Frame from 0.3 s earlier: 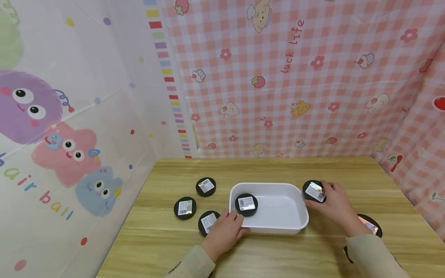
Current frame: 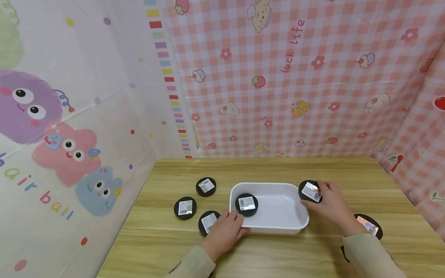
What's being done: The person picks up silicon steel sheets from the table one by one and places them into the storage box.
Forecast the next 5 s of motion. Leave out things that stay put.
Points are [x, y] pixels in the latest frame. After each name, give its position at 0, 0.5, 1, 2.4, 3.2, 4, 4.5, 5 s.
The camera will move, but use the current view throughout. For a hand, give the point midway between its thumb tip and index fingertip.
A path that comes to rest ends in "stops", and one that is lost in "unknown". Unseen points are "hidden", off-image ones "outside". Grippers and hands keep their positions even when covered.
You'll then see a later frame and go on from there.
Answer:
round black disc with white label: [310, 192] [305, 190] [299, 188] [285, 186] [277, 186] [269, 186] [264, 187] [259, 188]
right hand: [304, 189] [298, 187] [292, 186] [279, 184] [270, 184] [263, 185] [258, 185] [254, 187]

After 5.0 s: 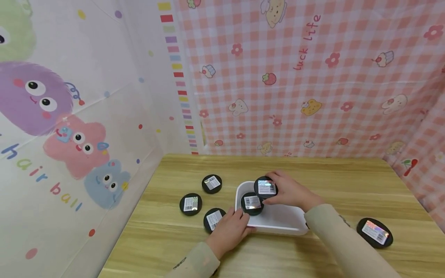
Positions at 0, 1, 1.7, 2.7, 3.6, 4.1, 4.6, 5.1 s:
round black disc with white label: [266, 188] [260, 188] [254, 192] [251, 197] stops
right hand: [261, 186] [255, 187] [250, 191] [246, 195] stops

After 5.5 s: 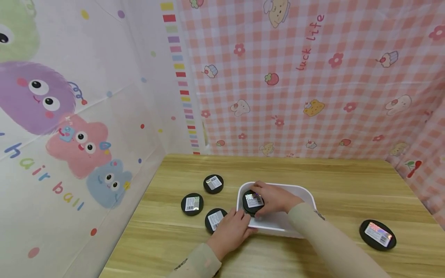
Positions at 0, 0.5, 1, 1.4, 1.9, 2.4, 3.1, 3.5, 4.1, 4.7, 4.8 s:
right hand: [249, 199] [250, 193] [254, 191] [257, 192] [262, 192] [267, 193] [275, 196] [279, 198] [285, 201] [289, 203] [289, 203]

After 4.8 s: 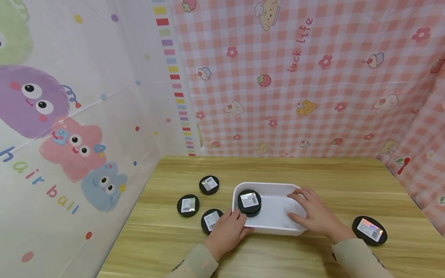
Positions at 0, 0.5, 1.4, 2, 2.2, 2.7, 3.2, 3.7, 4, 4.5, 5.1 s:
right hand: [283, 202] [286, 203] [291, 206] [295, 207] [297, 208] [301, 209] [307, 211] [311, 213] [314, 214] [323, 217] [333, 217]

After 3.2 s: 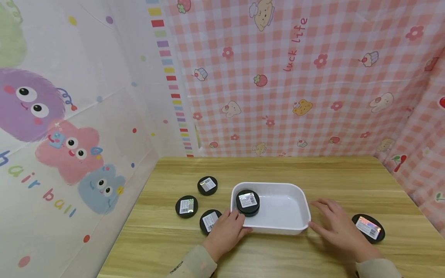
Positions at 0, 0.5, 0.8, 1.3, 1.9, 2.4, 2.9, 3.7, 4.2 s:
right hand: [305, 210] [309, 212] [312, 213] [321, 215] [331, 215] [338, 216] [347, 219] [354, 219] [358, 222]

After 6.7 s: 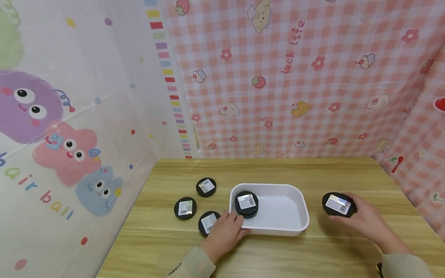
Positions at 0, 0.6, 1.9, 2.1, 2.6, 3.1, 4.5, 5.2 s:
round black disc with white label: [339, 205] [327, 197] [296, 191] [293, 191] [285, 189] [276, 186] [261, 185] [254, 188]
right hand: [330, 202] [319, 195] [289, 189] [286, 190] [278, 187] [270, 184] [256, 183] [250, 187]

